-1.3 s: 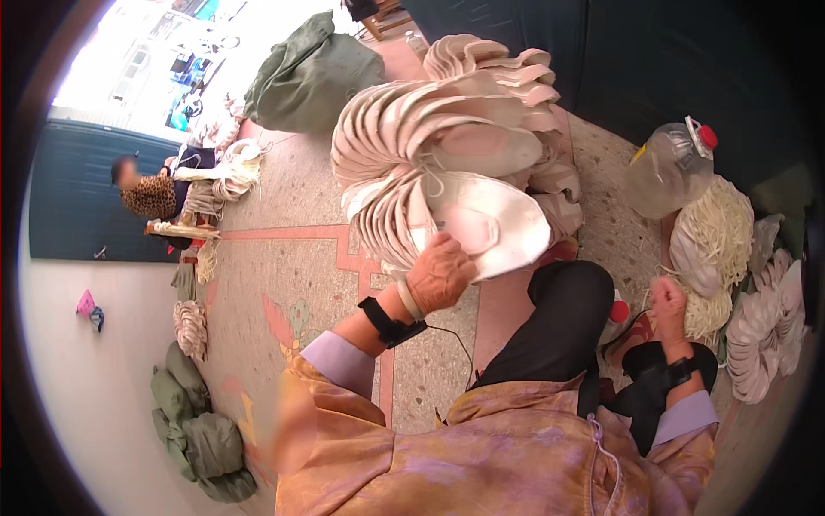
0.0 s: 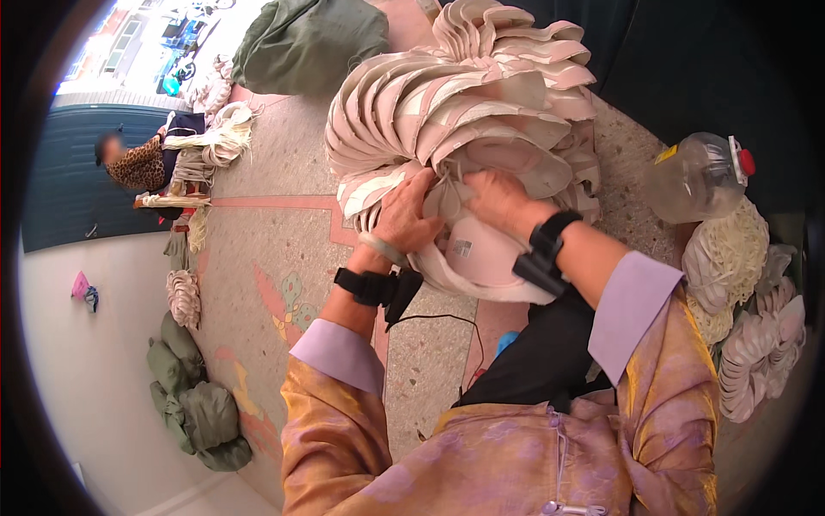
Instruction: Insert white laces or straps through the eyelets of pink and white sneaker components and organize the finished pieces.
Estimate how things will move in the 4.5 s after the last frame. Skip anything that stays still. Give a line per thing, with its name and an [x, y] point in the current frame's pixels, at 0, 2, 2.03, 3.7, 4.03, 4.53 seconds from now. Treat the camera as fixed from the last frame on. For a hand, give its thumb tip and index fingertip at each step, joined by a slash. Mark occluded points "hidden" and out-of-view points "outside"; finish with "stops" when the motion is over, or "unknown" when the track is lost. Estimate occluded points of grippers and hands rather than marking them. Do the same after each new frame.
strung bundle of pink and white sneaker uppers: [432, 148] [427, 175] stops
white lace: [447, 174] [444, 222] [444, 222] [479, 203] [474, 201] [468, 202]
left hand: [434, 218]/[434, 178] [491, 263]/[491, 264] [492, 263]/[491, 264] [500, 269]/[501, 261] stops
right hand: [470, 200]/[470, 190] [450, 199]/[437, 185] [450, 199]/[439, 186] [499, 208]/[493, 202] [482, 204]/[479, 197] [486, 227]/[484, 225]

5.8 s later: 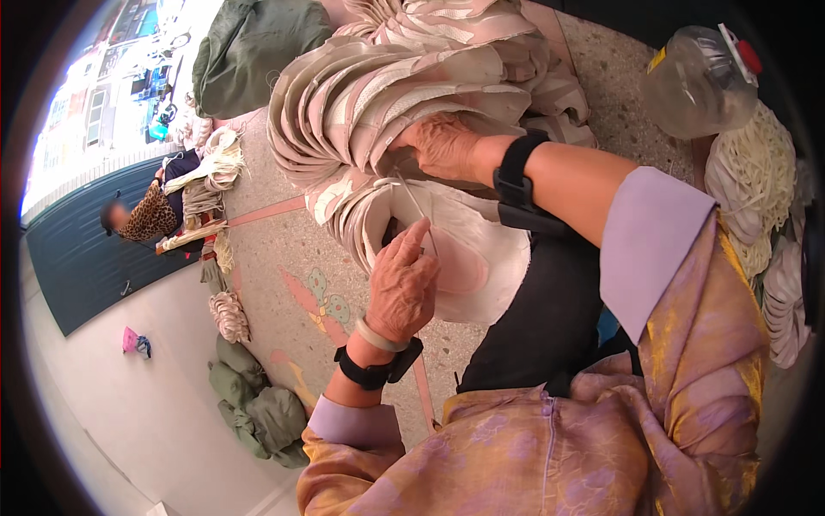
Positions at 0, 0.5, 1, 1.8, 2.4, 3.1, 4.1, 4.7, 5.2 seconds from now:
white lace: [412, 197] [397, 203] [539, 227] [459, 246] [424, 173] [432, 250] [491, 256] [501, 225] [429, 228]
left hand: [429, 269]/[431, 267] [430, 275]/[431, 272] [462, 294]/[465, 284] [521, 370]/[519, 361] [450, 215]/[421, 192] [501, 274]/[499, 269] [552, 298]/[550, 270] [521, 263]/[497, 258] [471, 295]/[488, 281]
right hand: [417, 154]/[389, 150] [444, 168]/[437, 165] [700, 371]/[706, 363] [427, 203]/[453, 184] [435, 178]/[443, 179] [427, 187]/[434, 193] [582, 328]/[597, 331] [536, 211]/[511, 209] [439, 199]/[421, 198]

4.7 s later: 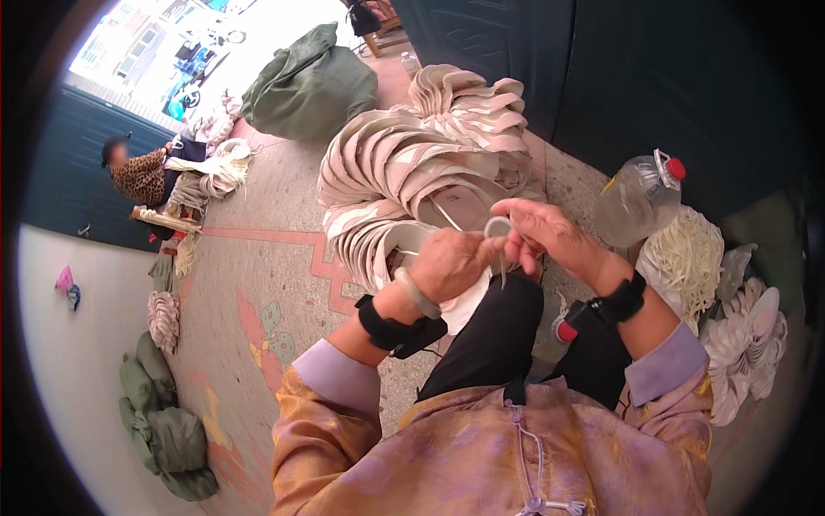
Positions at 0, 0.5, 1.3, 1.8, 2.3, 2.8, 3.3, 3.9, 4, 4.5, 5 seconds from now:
white lace: [495, 227] [456, 222] [441, 222] [458, 217] [472, 232] [471, 224] [461, 237] [470, 248] [477, 252] [458, 245] [451, 253]
left hand: [503, 245]/[484, 257] [466, 272]/[480, 263] [457, 258]/[460, 256] [456, 223]/[464, 243] [468, 236]/[467, 254] [477, 233]/[473, 239] [463, 240]/[462, 243] [464, 258]/[467, 248] [465, 255]/[471, 247] [463, 267]/[462, 256] [452, 279]/[455, 267]
right hand: [517, 212]/[500, 224] [470, 203]/[456, 206] [451, 232]/[456, 241] [469, 227]/[473, 222] [480, 230]/[473, 228] [476, 214]/[478, 216] [473, 238]/[470, 235] [484, 246]/[480, 250] [483, 245]/[477, 251] [471, 250]/[466, 256] [462, 265]/[456, 267]

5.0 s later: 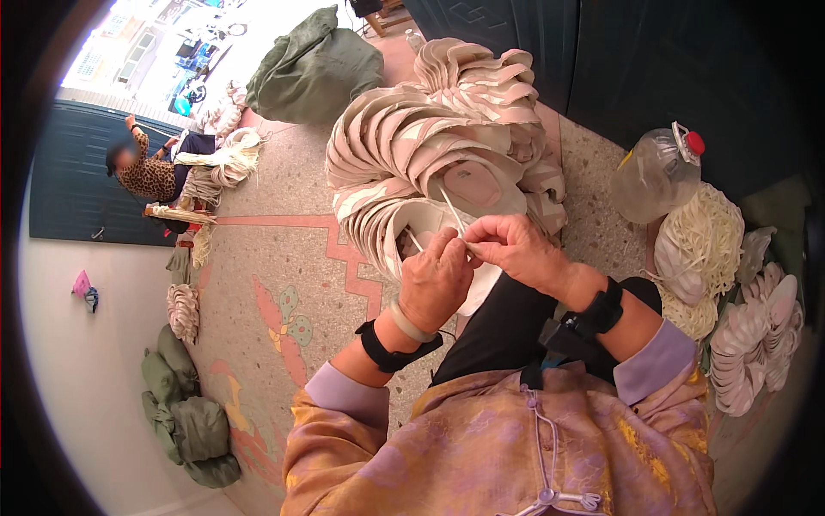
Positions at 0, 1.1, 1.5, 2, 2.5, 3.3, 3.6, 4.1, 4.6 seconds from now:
white lace: [460, 232] [473, 261] [481, 263] [488, 266] [490, 299] [464, 299] [463, 301] [475, 284] [487, 289]
left hand: [462, 260]/[465, 247] [473, 296]/[480, 288] [482, 288]/[482, 265] [484, 272]/[485, 266] [481, 309]/[477, 309] [470, 306]/[471, 325] [470, 305]/[473, 326] [478, 302]/[478, 319] [491, 315]/[485, 337]
right hand: [471, 245]/[466, 247] [492, 263]/[491, 270] [493, 268]/[497, 292] [500, 269]/[509, 287] [505, 318]/[513, 326] [483, 326]/[494, 323] [463, 272]/[466, 286] [462, 227]/[457, 233] [465, 220]/[461, 227]

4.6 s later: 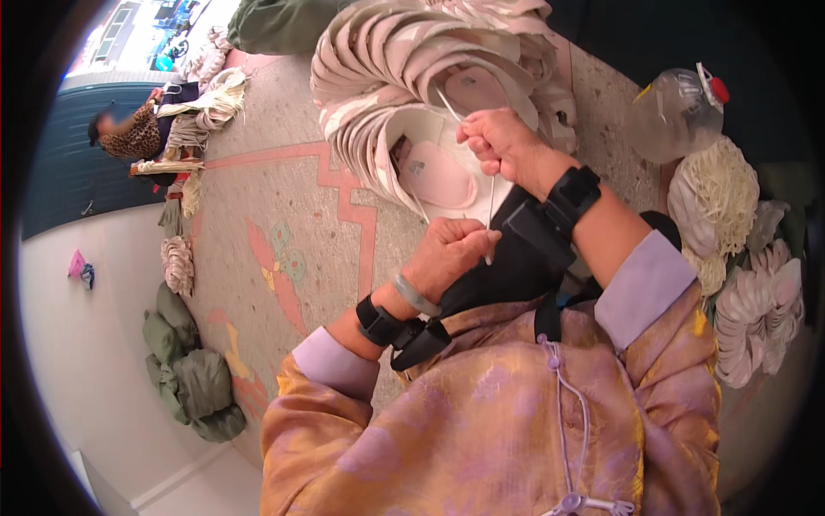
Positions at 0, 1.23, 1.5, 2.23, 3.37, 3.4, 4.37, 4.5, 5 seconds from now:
strung bundle of pink and white sneaker uppers: [412, 98] [403, 102] [413, 112] [412, 136] [399, 155] [399, 158] [452, 192] [456, 190] [465, 189]
white lace: [491, 206] [510, 148] [510, 137] [461, 120] stops
left hand: [497, 236]/[490, 262] [329, 101]/[320, 97] [322, 79]/[306, 92] [311, 106]/[323, 115] [279, 109]/[305, 115] [289, 116]/[314, 123] [378, 160]/[397, 160] [386, 148]/[407, 155] [380, 121]/[406, 146]
right hand: [465, 130]/[461, 137] [515, 120]/[512, 128] [508, 105]/[506, 113] [489, 130]/[493, 111] [412, 164]/[408, 143] [431, 177]/[422, 159] [602, 267]/[572, 244] [614, 272]/[581, 241] [609, 300]/[595, 257]

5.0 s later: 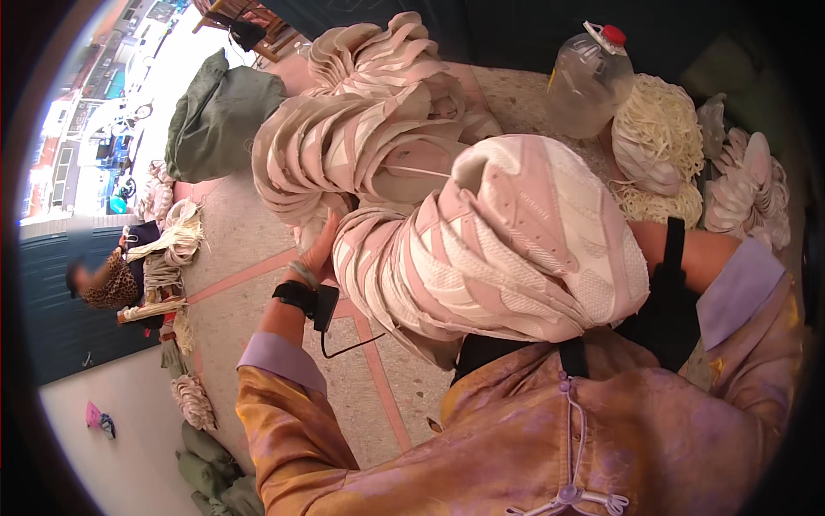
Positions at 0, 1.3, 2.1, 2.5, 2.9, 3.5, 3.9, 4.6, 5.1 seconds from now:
strung bundle of pink and white sneaker uppers: [432, 245] [173, 267] [230, 470] [447, 295] [443, 263] [471, 224] [456, 186] [467, 238] [477, 223]
left hand: [331, 212]/[364, 226] [210, 377]/[229, 327] [255, 490]/[267, 431] [310, 394]/[372, 371] [342, 376]/[371, 340] [329, 369]/[366, 336] [308, 362]/[353, 333] [319, 387]/[355, 351] [402, 269]/[434, 289]

